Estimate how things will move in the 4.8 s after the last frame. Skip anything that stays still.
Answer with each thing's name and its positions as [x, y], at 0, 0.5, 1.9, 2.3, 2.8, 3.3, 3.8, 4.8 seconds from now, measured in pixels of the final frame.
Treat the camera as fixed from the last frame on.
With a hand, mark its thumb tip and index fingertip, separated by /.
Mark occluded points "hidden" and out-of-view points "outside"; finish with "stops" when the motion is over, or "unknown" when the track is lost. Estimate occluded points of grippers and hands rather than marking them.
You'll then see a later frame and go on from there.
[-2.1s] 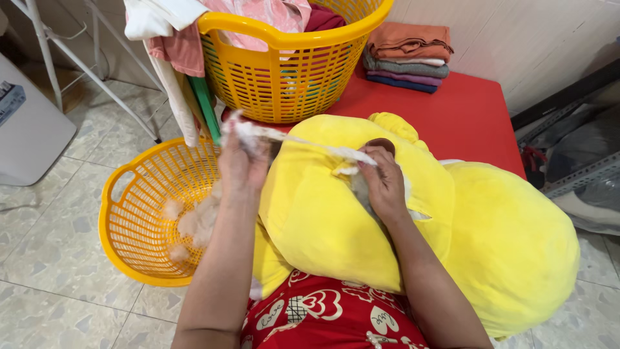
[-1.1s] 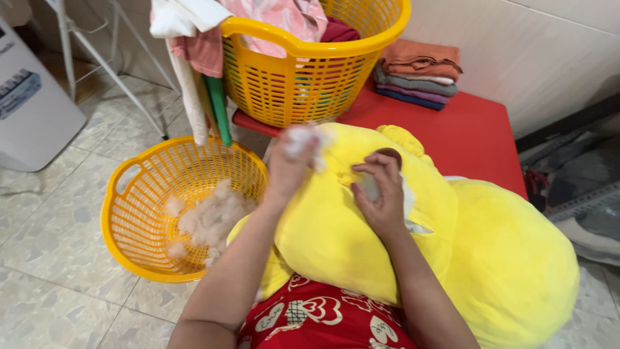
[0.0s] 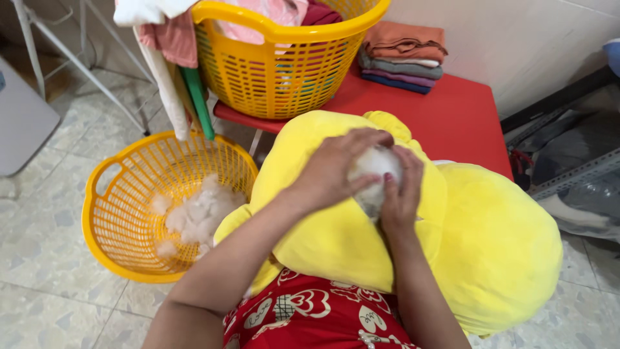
tuft of white stuffing: [376, 167] [364, 174] [337, 168] [240, 137] hidden hidden hidden hidden
tuft of white stuffing: hidden hidden hidden hidden hidden [366, 172] [340, 172] [330, 165]
left hand: [380, 178]/[384, 134] [363, 163]/[363, 162] [336, 159]/[341, 156] [226, 130]/[232, 124] [199, 155]/[188, 151] [355, 186]/[357, 168] [331, 159]/[334, 160] [316, 157]/[312, 149]
right hand: [390, 176]/[394, 153] [367, 187]/[375, 170] [333, 189]/[356, 144] [341, 190]/[349, 152] [343, 190]/[370, 143] [359, 186]/[377, 148] [347, 187]/[359, 153] [350, 189]/[358, 149]

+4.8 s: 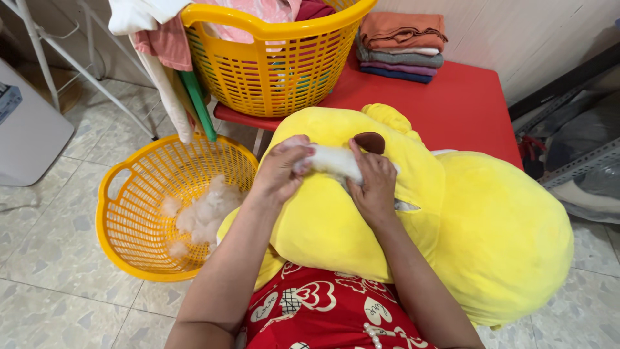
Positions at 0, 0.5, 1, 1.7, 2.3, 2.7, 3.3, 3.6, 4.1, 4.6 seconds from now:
tuft of white stuffing: [325, 160] [260, 145] [209, 180] hidden hidden hidden hidden hidden hidden hidden
tuft of white stuffing: hidden hidden hidden hidden [340, 155] [340, 159] [332, 165] [261, 127] [205, 170] hidden
left hand: [310, 152]/[306, 144] [242, 139]/[240, 134] [199, 182]/[201, 186] [385, 187]/[379, 138] [327, 144]/[329, 135] [347, 172]/[339, 152] [328, 159]/[325, 150] [252, 130]/[253, 122] [221, 170]/[189, 154] [354, 190]/[352, 142]
right hand: [346, 183]/[352, 143] [352, 186]/[355, 145] [353, 185]/[357, 144] [370, 184]/[416, 141] [357, 182]/[394, 142] [351, 196]/[356, 173] [348, 190]/[352, 179] [349, 190]/[355, 178] [354, 188]/[361, 172] [354, 185]/[366, 176]

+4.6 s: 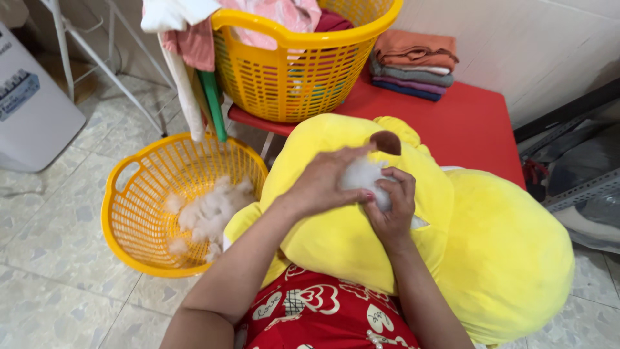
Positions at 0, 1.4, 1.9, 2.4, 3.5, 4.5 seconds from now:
large yellow plush toy: [417, 225] [425, 224] [425, 225] [421, 224] [410, 219] [432, 223]
tuft of white stuffing: [361, 178] [338, 159] [337, 157] [251, 122] hidden hidden
left hand: [366, 198]/[367, 150] [327, 150]/[334, 148] [325, 156]/[331, 150] [247, 133]/[252, 126] [319, 147]/[316, 123] [361, 171]/[362, 138]
right hand: [365, 193]/[378, 185] [364, 189]/[367, 177] [344, 185]/[364, 143] [355, 186]/[352, 165] [393, 182]/[431, 152] [371, 187]/[391, 163]

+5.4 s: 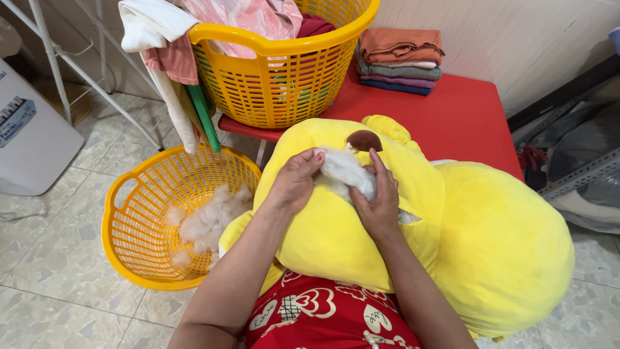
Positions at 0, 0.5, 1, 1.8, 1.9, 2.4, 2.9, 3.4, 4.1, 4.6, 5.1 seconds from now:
tuft of white stuffing: [337, 165] [322, 157] [345, 167] [197, 160] [193, 176] hidden hidden hidden hidden hidden hidden
tuft of white stuffing: hidden hidden hidden hidden hidden hidden [365, 180] [336, 163] [353, 168] [349, 168] [206, 146]
left hand: [320, 156]/[330, 153] [291, 147]/[299, 143] [348, 187]/[340, 141] [192, 150]/[193, 152] [191, 170]/[189, 170] [265, 147]/[260, 132] [367, 189]/[371, 172] [325, 151]/[329, 151] [372, 189]/[361, 155] [346, 175]/[360, 162] [216, 147]/[216, 144]
right hand: [352, 190]/[373, 151] [350, 190]/[372, 153] [350, 191]/[375, 153] [354, 193]/[371, 156] [356, 192]/[373, 156] [355, 193]/[376, 157] [361, 199]/[390, 161] [360, 190]/[361, 160] [354, 197]/[362, 181] [356, 196]/[360, 173] [360, 193]/[359, 167]

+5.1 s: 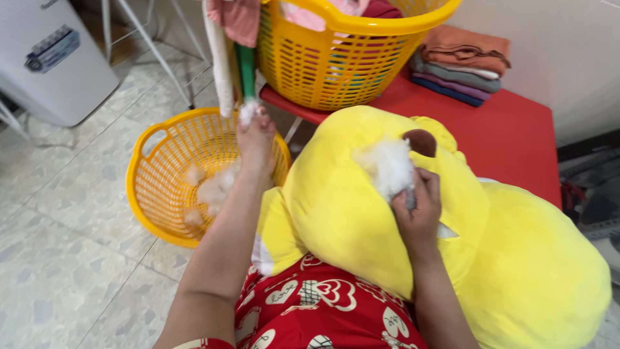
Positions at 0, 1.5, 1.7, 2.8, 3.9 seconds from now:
tuft of white stuffing: [389, 167] [420, 175] [417, 181] [400, 183] [371, 167]
left hand: [258, 114]/[260, 111] [418, 216]/[435, 166] [411, 190]/[412, 176] [392, 188]/[394, 186] [363, 159]/[372, 158]
right hand: [401, 193]/[407, 166] [433, 193]/[447, 165] [426, 190]/[444, 161] [417, 183]/[413, 165] [374, 189]/[385, 166]

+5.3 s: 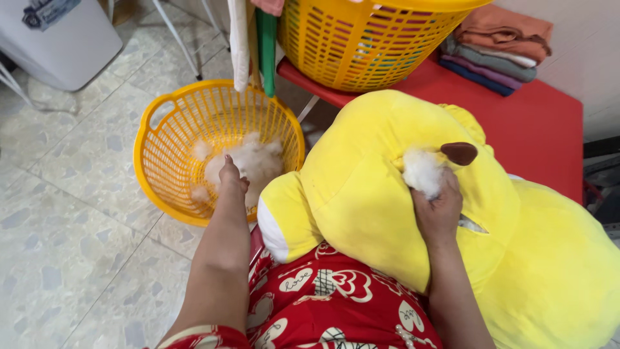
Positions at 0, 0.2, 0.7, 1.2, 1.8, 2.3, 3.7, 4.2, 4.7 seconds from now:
large yellow plush toy: [467, 225] [469, 229] [477, 237] [485, 238] [470, 230] [467, 231] [474, 231] [467, 232] [477, 227]
tuft of white stuffing: [422, 172] [425, 176] [439, 179] [397, 160] [263, 112] hidden hidden hidden hidden
tuft of white stuffing: hidden hidden hidden hidden [423, 180] [427, 186] [413, 176] [374, 150] [392, 156]
left hand: [227, 154]/[231, 163] [246, 126]/[248, 121] [438, 205]/[433, 164] [386, 135]/[393, 142] [250, 110]/[262, 106] [232, 124]/[241, 120] [408, 156]/[407, 157] [350, 119]/[354, 122] [368, 135]/[369, 140]
right hand: [415, 185]/[419, 170] [413, 188]/[428, 169] [415, 194]/[445, 158] [408, 188]/[430, 153] [410, 187]/[425, 157] [412, 189]/[435, 157] [420, 189]/[435, 176] [430, 192]/[435, 177] [382, 182]/[421, 129]

